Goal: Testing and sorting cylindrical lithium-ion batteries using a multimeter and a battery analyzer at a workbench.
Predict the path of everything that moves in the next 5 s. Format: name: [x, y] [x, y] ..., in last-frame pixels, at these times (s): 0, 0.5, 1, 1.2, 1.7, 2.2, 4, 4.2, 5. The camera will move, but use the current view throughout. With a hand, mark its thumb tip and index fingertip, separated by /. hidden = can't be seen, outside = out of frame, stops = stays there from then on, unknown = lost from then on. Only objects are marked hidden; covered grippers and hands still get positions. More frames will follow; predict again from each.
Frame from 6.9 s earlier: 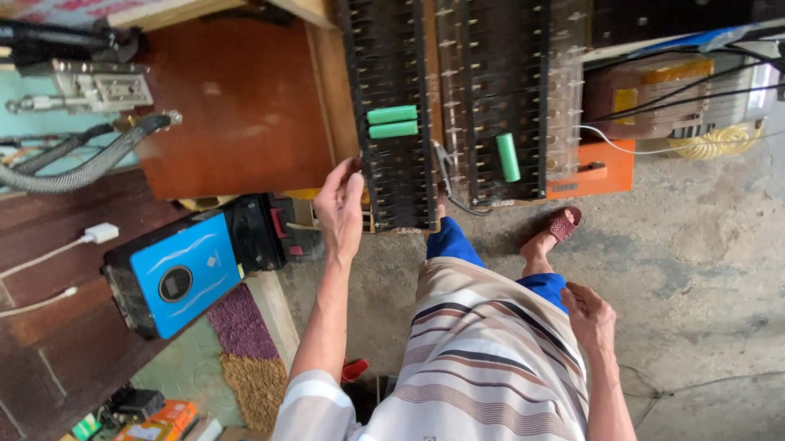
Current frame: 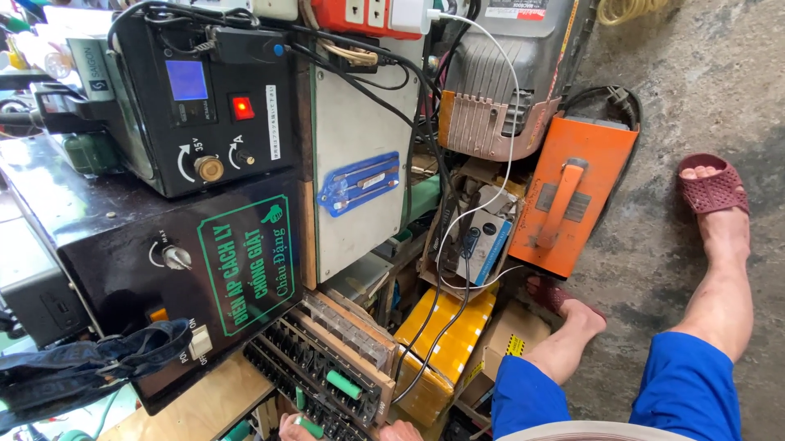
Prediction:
green cylindrical battery: hidden hidden outside outside [325, 407] [332, 394] [338, 398] stops

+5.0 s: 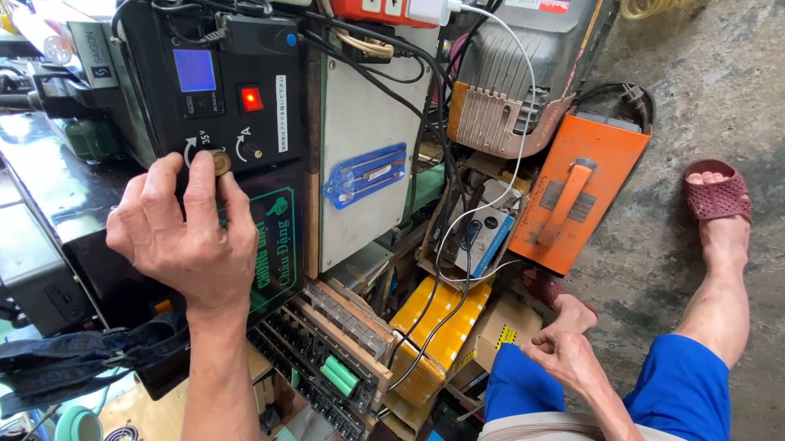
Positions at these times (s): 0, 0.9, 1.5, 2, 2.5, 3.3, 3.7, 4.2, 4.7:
left hand: [208, 170]/[207, 156] [234, 174]/[198, 150] [241, 174]/[199, 148] outside outside outside outside outside unknown
right hand: [523, 348]/[535, 358] [524, 341]/[539, 358] [531, 338]/[540, 348] [622, 339]/[622, 333] outside outside unknown

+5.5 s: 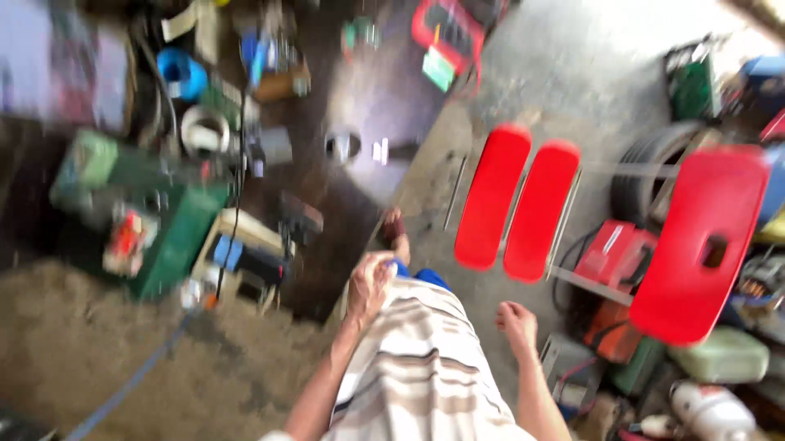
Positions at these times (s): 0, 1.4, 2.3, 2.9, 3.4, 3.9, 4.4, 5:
battery analyzer with metal cell holder: hidden hidden hidden hidden hidden hidden outside [386, 98]
green cylindrical battery: [442, 66] [424, 36] [421, 39] hidden hidden [410, 62] [413, 59] [416, 55]
green cylindrical battery: [435, 74] [421, 49] [419, 48] hidden hidden [410, 69] [413, 66] [417, 63]
left hand: [393, 267]/[394, 259] [404, 111]/[381, 102] [365, 102]/[327, 92] outside outside outside [351, 31]/[332, 39] [391, 126]/[368, 118]
right hand: [501, 303]/[501, 308] [426, 61]/[424, 35] [434, 52]/[419, 29] unknown

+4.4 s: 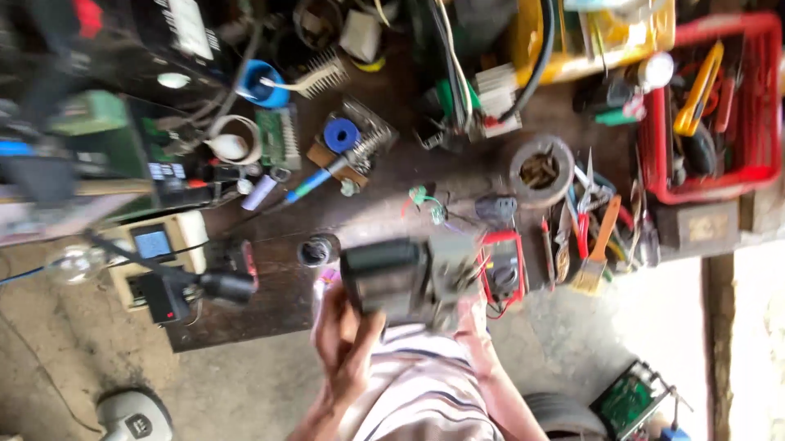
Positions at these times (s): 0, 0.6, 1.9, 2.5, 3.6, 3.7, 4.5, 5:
battery analyzer with metal cell holder: [408, 281] [395, 274] [399, 295] [402, 285] [404, 307] [404, 307] [412, 308] [411, 301]
green cylindrical battery: [447, 264] [451, 265] [453, 276] [472, 294] [430, 309] [429, 311] stops
green cylindrical battery: [440, 271] [443, 276] [443, 290] [452, 298] [435, 348] stops
left hand: [373, 312]/[361, 285] [376, 295]/[366, 273] [390, 298]/[362, 261] [355, 288]/[364, 261] [417, 326]/[420, 318] [413, 326]/[420, 319] [419, 311]/[422, 311] [416, 304]/[421, 307]
right hand: [441, 285]/[464, 259] [440, 275]/[454, 261] [444, 281]/[457, 273] [464, 296]/[476, 287] [425, 314]/[441, 300] [425, 314]/[440, 300] [431, 320]/[437, 308] [431, 321]/[434, 313]

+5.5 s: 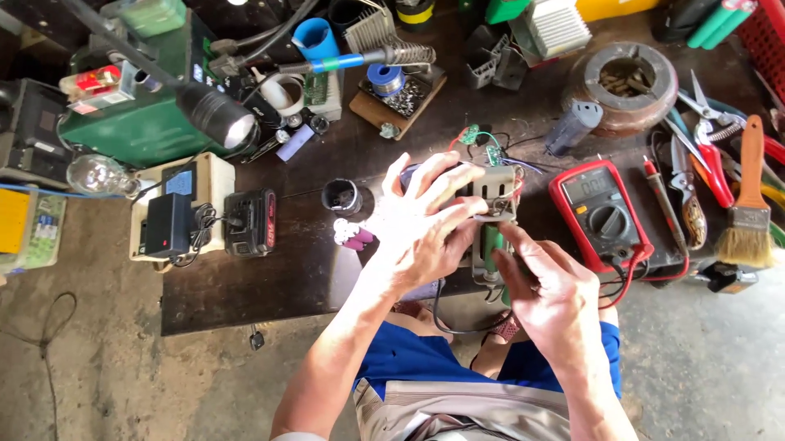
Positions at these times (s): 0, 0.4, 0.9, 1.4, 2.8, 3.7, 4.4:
green cylindrical battery: [507, 295] [507, 295] [507, 295] [526, 240] stops
left hand: [476, 216]/[484, 208] [477, 220]/[485, 210] [475, 219]/[484, 209] [431, 238]/[392, 186] [444, 257]/[421, 218] stops
right hand: [498, 254]/[504, 223] [500, 252]/[505, 223] [516, 261]/[546, 218] [526, 244]/[537, 242] stops

